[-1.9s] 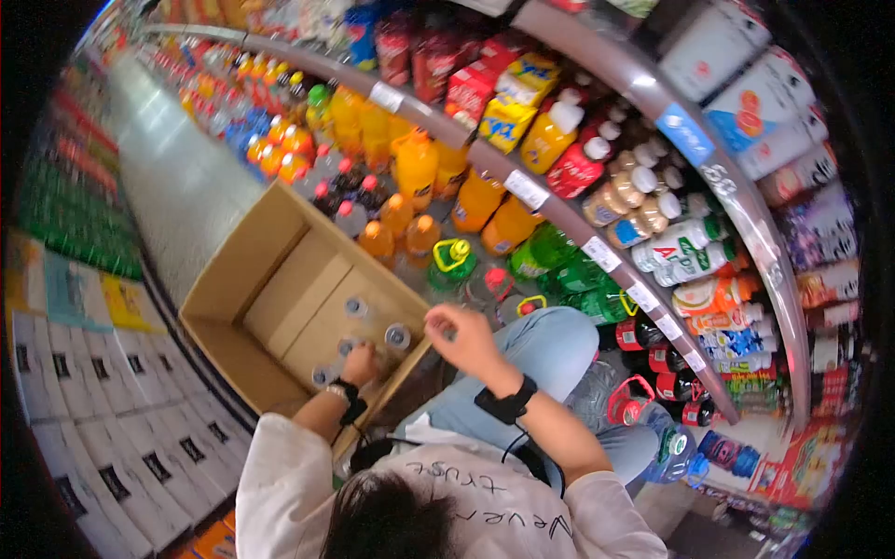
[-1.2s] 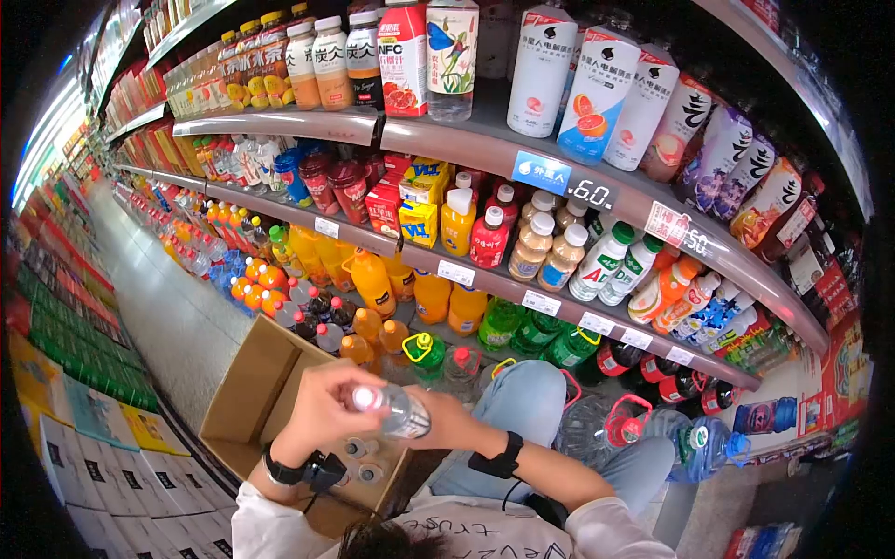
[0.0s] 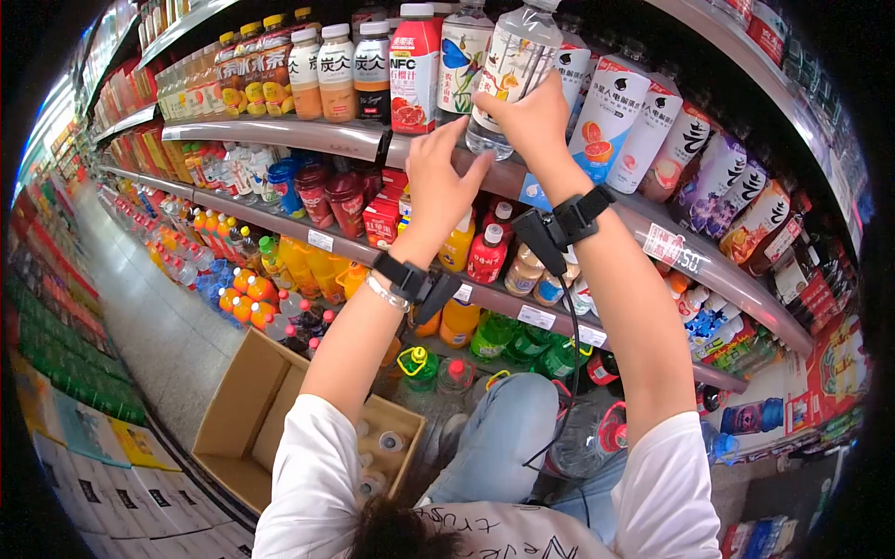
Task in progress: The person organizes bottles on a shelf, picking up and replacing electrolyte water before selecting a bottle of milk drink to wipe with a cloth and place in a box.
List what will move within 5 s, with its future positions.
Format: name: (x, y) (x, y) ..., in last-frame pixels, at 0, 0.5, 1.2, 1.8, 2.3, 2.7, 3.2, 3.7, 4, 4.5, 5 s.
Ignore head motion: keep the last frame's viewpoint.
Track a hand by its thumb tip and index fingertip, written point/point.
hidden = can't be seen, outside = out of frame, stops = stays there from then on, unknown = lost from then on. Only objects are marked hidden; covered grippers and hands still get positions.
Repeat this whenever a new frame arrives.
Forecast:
clear water bottle with giraffe-like cartoon label: (515, 70) (504, 70) (507, 71) (467, 69) (472, 54) (468, 58) (467, 65) (472, 53) stops
white lime electrolyte water bottle: (347, 458) (347, 458) (347, 458) (347, 458) (347, 458) (347, 458) (347, 458) (347, 458) (350, 457) (355, 458) (377, 427)
left hand: (486, 157)/(463, 119) (505, 152)/(473, 109) (460, 126)/(443, 97) (474, 140)/(436, 100) (475, 130)/(440, 95) (459, 122)/(441, 102) (407, 174)/(397, 154) (341, 456)/(337, 447) (361, 471)/(351, 455) (356, 465)/(350, 460) (369, 449)/(359, 424)
right hand: (476, 97)/(531, 70) (468, 79)/(520, 62) (477, 68)/(537, 45) (441, 66)/(487, 39) (442, 75)/(499, 36) (444, 100)/(489, 57) (442, 104)/(449, 85) (434, 319)/(436, 289) (383, 413)/(376, 399) (400, 443)/(395, 434) (415, 445)/(408, 400)

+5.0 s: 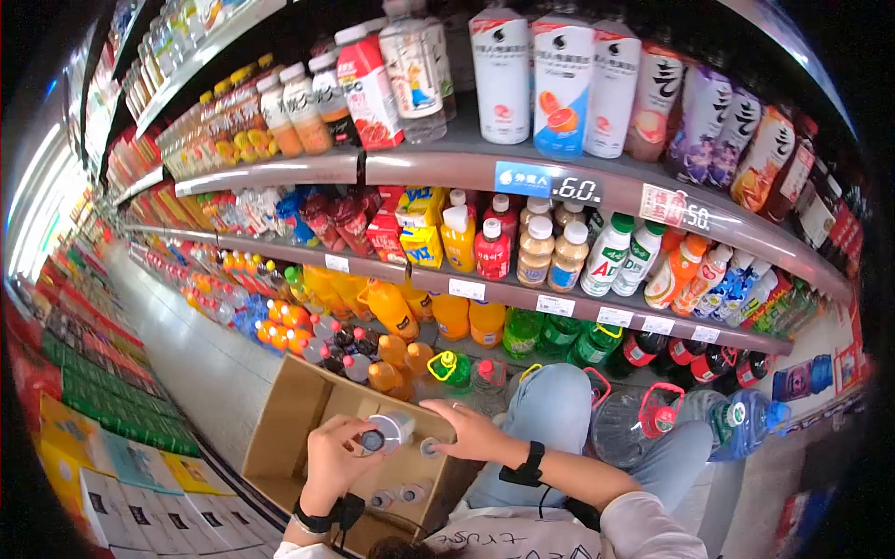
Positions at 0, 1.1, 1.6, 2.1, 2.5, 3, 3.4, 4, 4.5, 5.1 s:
white peach electrolyte water bottle: (501, 75) (501, 75) (489, 61) (466, 60) (468, 59) (464, 60) (464, 60) (465, 61) (463, 61) (489, 55)
white lime electrolyte water bottle: (386, 432) (405, 126) (389, 145) (385, 163) (384, 172) (390, 173) (394, 177) (395, 177) (392, 181) (397, 191)
left hand: (381, 453)/(371, 431) (456, 186)/(398, 156) (441, 203)/(387, 171) (434, 219)/(384, 185) (430, 227)/(385, 197) (436, 232)/(386, 197) (436, 235)/(387, 200) (439, 236)/(389, 199) (433, 239)/(383, 202) (430, 249)/(382, 210)
right hand: (432, 448)/(422, 404) (454, 103)/(514, 60) (473, 100)/(514, 64) (450, 95)/(485, 70) (446, 90)/(477, 88) (447, 101)/(501, 64) (438, 98)/(509, 55) (453, 96)/(499, 58) (441, 93)/(454, 72) (469, 83)/(490, 76)

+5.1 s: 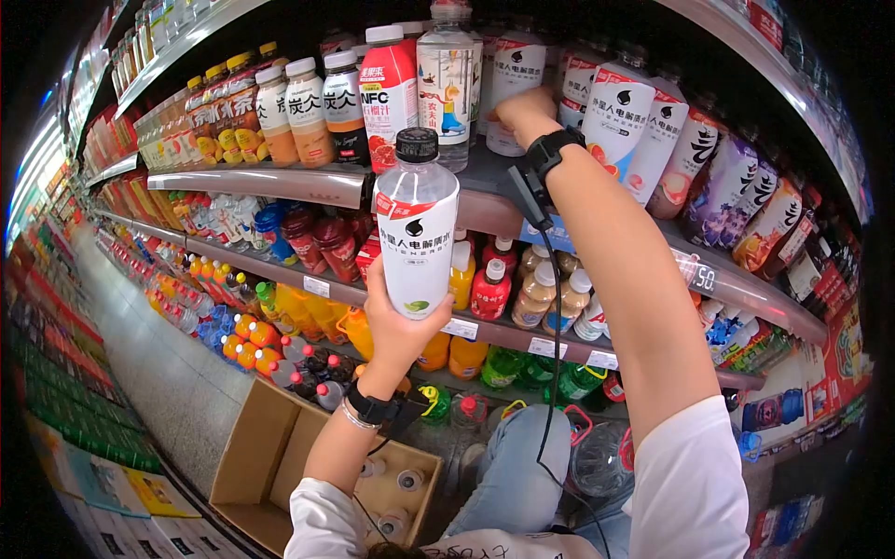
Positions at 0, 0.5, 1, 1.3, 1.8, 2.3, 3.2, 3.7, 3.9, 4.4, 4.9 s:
white lime electrolyte water bottle: (415, 229) (411, 227) (408, 227) (439, 170) (527, 83) (521, 102) (538, 98) stops
left hand: (447, 298)/(395, 249) (444, 296)/(395, 249) (445, 296)/(394, 249) (482, 260)/(431, 205) (544, 149)/(502, 107) (536, 153)/(493, 123) (538, 151)/(505, 143) (529, 135)/(512, 139) (532, 133)/(507, 126) (543, 123)/(507, 117) (530, 113)/(525, 121)
right hand: (490, 110)/(512, 106) (485, 112)/(506, 109) (499, 104)/(505, 101) (489, 137)/(472, 148) (525, 158)/(551, 115) (552, 211)/(556, 189) (552, 235)/(558, 220) (552, 237)/(559, 221) (551, 238)/(558, 221) stops

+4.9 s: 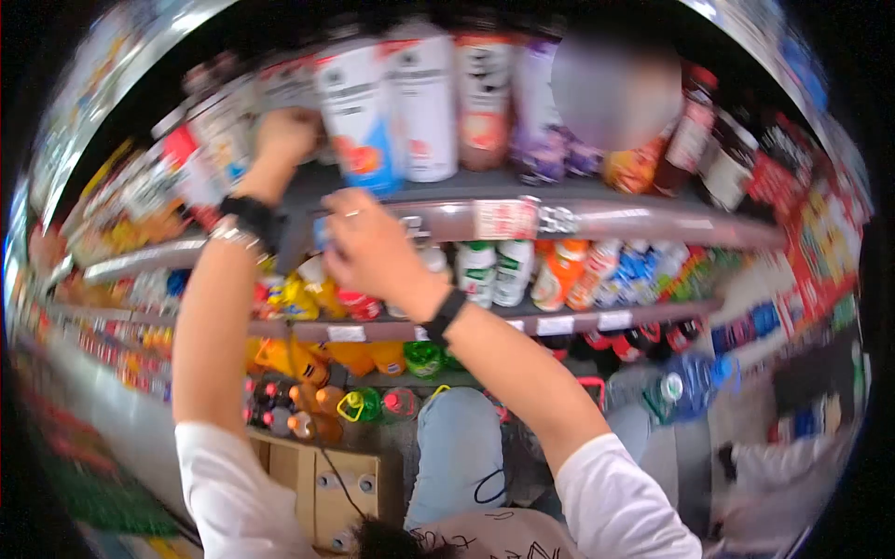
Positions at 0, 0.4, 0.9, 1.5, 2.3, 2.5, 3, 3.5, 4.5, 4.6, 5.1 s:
white lime electrolyte water bottle: (301, 104) (290, 107) (275, 113) stops
white lime electrolyte water bottle: (348, 531) (348, 531) (348, 531) (348, 531) (374, 526) (354, 523) (291, 516) (239, 268) (264, 125) (268, 125) (277, 121)
left hand: (317, 120)/(321, 127) (314, 114)/(314, 111) (235, 210)/(239, 193) (310, 499)/(306, 496) (374, 529)/(367, 532) (352, 514)/(350, 518) (276, 528)/(275, 519) (284, 376)/(234, 286) (281, 185)/(262, 174) (276, 189)/(264, 176) (228, 336)/(220, 319)
right hand: (334, 247)/(334, 226) (335, 247)/(335, 228) (334, 244)/(331, 222) (301, 436)/(294, 428) (338, 460)/(336, 456) (345, 463)/(344, 459) (334, 510)/(297, 472) (252, 316)/(275, 248) (258, 172)/(298, 158) (271, 178)/(311, 159) (289, 171)/(315, 155)

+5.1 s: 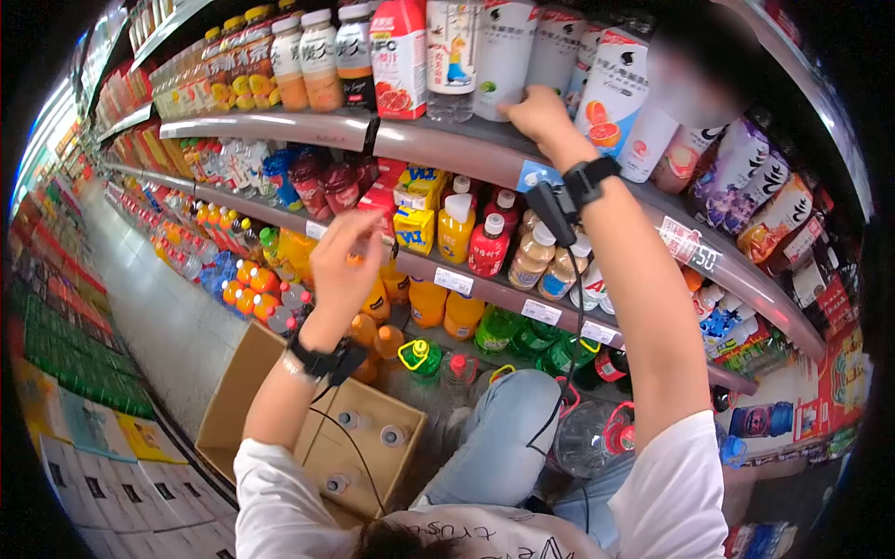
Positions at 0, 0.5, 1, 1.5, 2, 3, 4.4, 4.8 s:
white lime electrolyte water bottle: (350, 421) (350, 421) (352, 419) (332, 424) (422, 317) (549, 61) (554, 71) (554, 71)
left hand: (375, 235)/(379, 213) (314, 428)/(309, 424) (352, 417)/(347, 414) (338, 429)/(330, 415) (409, 312)/(380, 239) (529, 111)/(511, 82) (478, 152)/(473, 138) (358, 429)/(346, 408)
right hand: (494, 103)/(518, 102) (384, 341)/(385, 332) (395, 399)/(397, 390) (392, 424)/(387, 398) (405, 378)/(420, 298) (527, 104)/(583, 70) (497, 244)/(501, 207) (418, 396)/(414, 383)

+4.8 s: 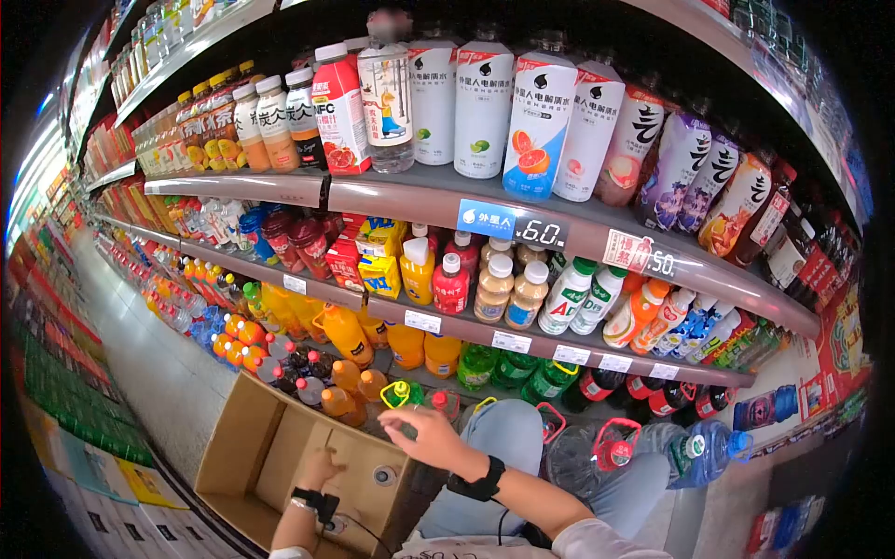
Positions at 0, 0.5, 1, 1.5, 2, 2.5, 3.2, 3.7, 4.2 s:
left hand: (348, 469)/(335, 450) (383, 510)/(381, 498) (364, 503)/(354, 494) (357, 500)/(347, 492) (355, 499)/(347, 491) (354, 499)/(348, 491) (347, 502)/(340, 494) (333, 501)/(329, 489) (372, 494)/(364, 478)
right hand: (389, 431)/(384, 419) (378, 446)/(374, 436) (525, 167)/(567, 136) (517, 154)/(562, 144) (514, 148)/(553, 142) (511, 142)/(541, 145) (524, 158)/(564, 153) (458, 254)/(479, 251) (356, 460)/(361, 456)

